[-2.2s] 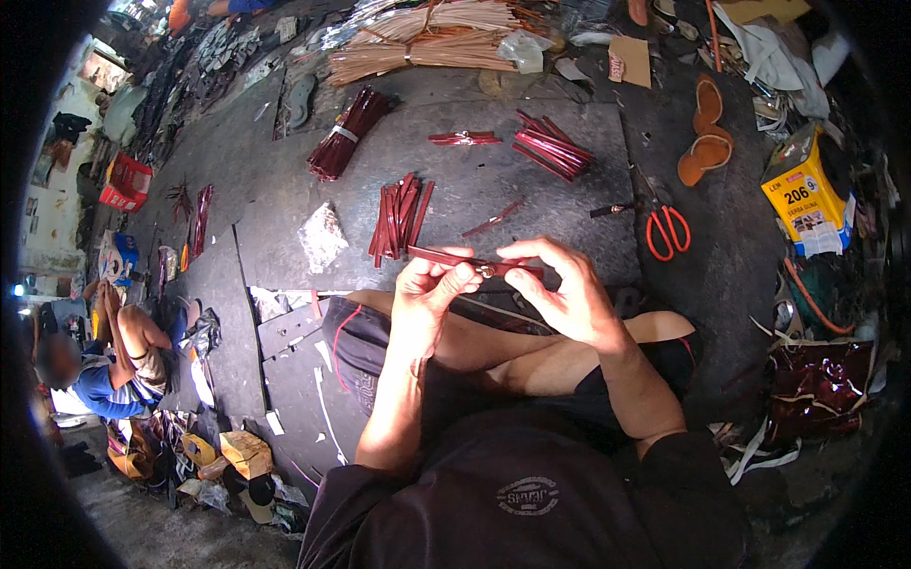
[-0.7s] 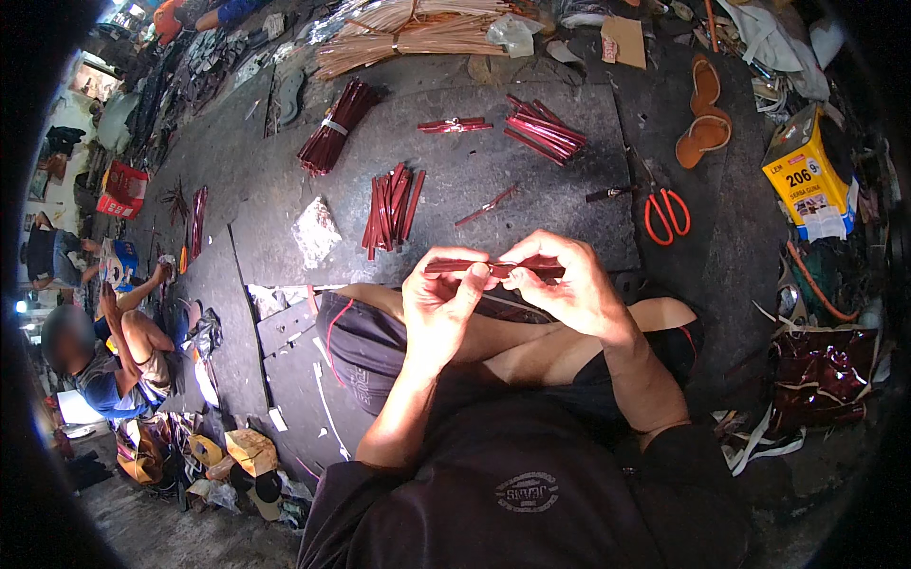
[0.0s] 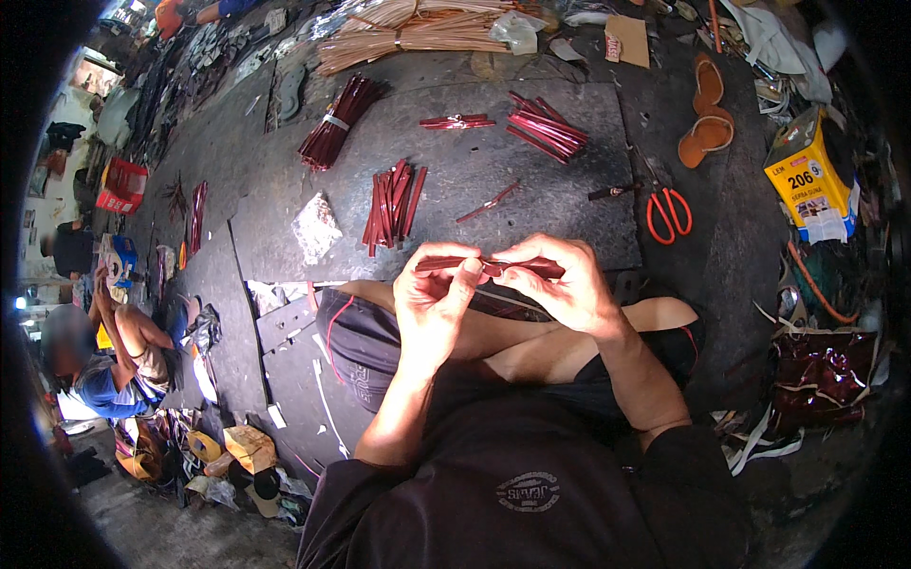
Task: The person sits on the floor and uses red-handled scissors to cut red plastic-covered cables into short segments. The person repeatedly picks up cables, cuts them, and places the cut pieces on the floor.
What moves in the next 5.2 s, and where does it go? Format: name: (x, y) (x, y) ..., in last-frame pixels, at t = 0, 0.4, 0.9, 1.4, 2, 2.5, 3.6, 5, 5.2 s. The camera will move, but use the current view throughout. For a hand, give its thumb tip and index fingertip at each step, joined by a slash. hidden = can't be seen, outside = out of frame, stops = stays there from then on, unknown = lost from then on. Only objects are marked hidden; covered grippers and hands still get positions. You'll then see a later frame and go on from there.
red strap with metal ornament: (488, 266) (492, 266) (496, 262) (511, 264) (506, 266) (503, 269) (491, 268) (470, 251) (491, 250)
left hand: (477, 265)/(473, 252) (483, 270)/(477, 255) (481, 262)/(480, 249) (498, 274)/(495, 256) (493, 267)/(494, 253) (498, 271)/(492, 259) (483, 261)/(481, 247) (453, 254)/(447, 238) (426, 244)/(438, 231)
right hand: (512, 275)/(501, 259) (510, 274)/(507, 264) (510, 270)/(506, 259) (510, 281)/(516, 260) (518, 278)/(517, 258) (518, 273)/(516, 261) (512, 274)/(509, 264) (526, 249)/(516, 249) (545, 238)/(536, 233)

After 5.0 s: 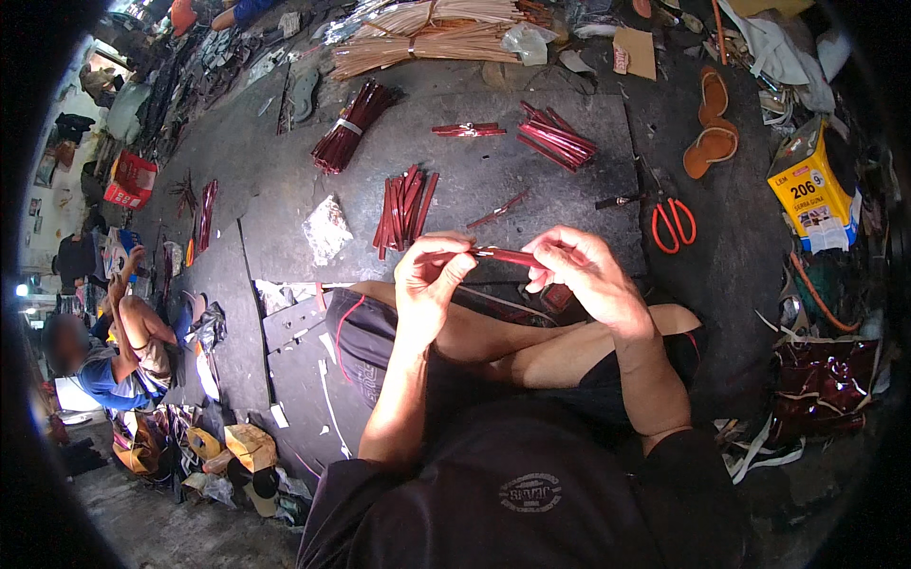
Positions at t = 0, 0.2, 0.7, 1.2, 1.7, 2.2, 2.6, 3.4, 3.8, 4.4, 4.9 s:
red strap with metal ornament: (483, 252) (503, 252) (500, 205) (496, 205) (469, 240) (467, 141) (473, 143) stops
thin red strap with metal ornament: (498, 211) (498, 211) (498, 211) (498, 211) (498, 211) (498, 211) (498, 211) (498, 211) (502, 212) (496, 195) (493, 181)
left hand: (465, 256)/(460, 240) (439, 246)/(451, 234) (469, 238)/(482, 222) (432, 226)/(473, 214) (460, 233)/(459, 220) (363, 252)/(355, 238) (364, 246)/(362, 238) (425, 236)/(418, 226) (474, 219)/(468, 213) (465, 196)/(463, 189) (462, 191)/(455, 181)
right hand: (536, 252)/(526, 253) (554, 243)/(546, 238) (540, 234)/(523, 228) (535, 236)/(525, 241) (522, 249)/(517, 247) (499, 140)/(502, 142) (506, 137)/(509, 134) (536, 204)/(525, 184) (537, 215)/(528, 203) (586, 185)/(592, 176) (574, 174)/(577, 169)

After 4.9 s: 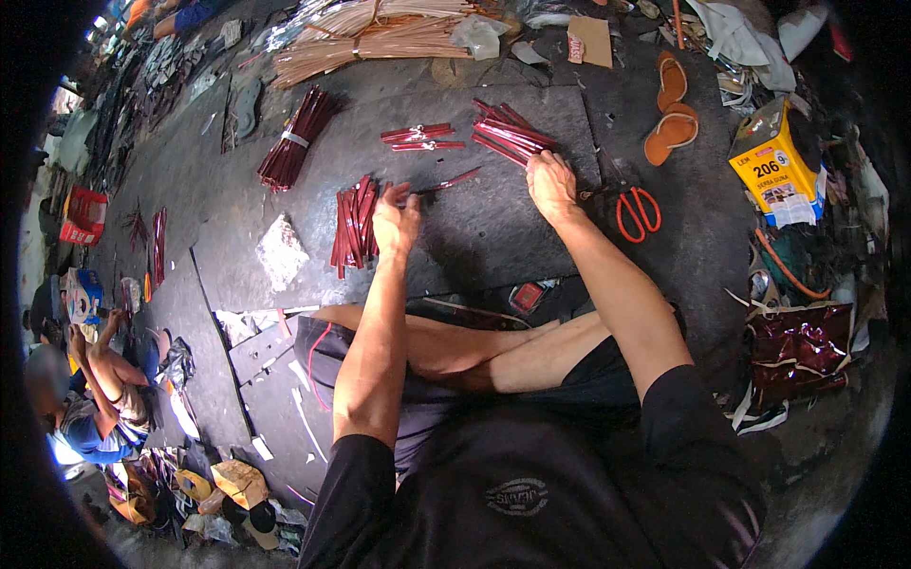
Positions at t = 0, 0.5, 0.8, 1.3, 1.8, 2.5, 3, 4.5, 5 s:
plain shiny red strip: hidden hidden (467, 217) (467, 237) stops
left hand: (416, 197)/(408, 187) (424, 214)/(421, 207) (422, 209)/(428, 204) (430, 239)/(432, 245) (416, 255)/(410, 260) (433, 244)/(423, 247) (432, 243)/(422, 248) (404, 242)/(401, 247) (391, 246)/(388, 250)
right hand: (531, 168)/(534, 163) (525, 168)/(531, 160) (511, 222)/(510, 222) (504, 228)/(502, 225) (505, 226)/(503, 223) (514, 220)/(519, 218) (506, 251)/(505, 233) (508, 236)/(506, 221) (516, 231)/(518, 217)

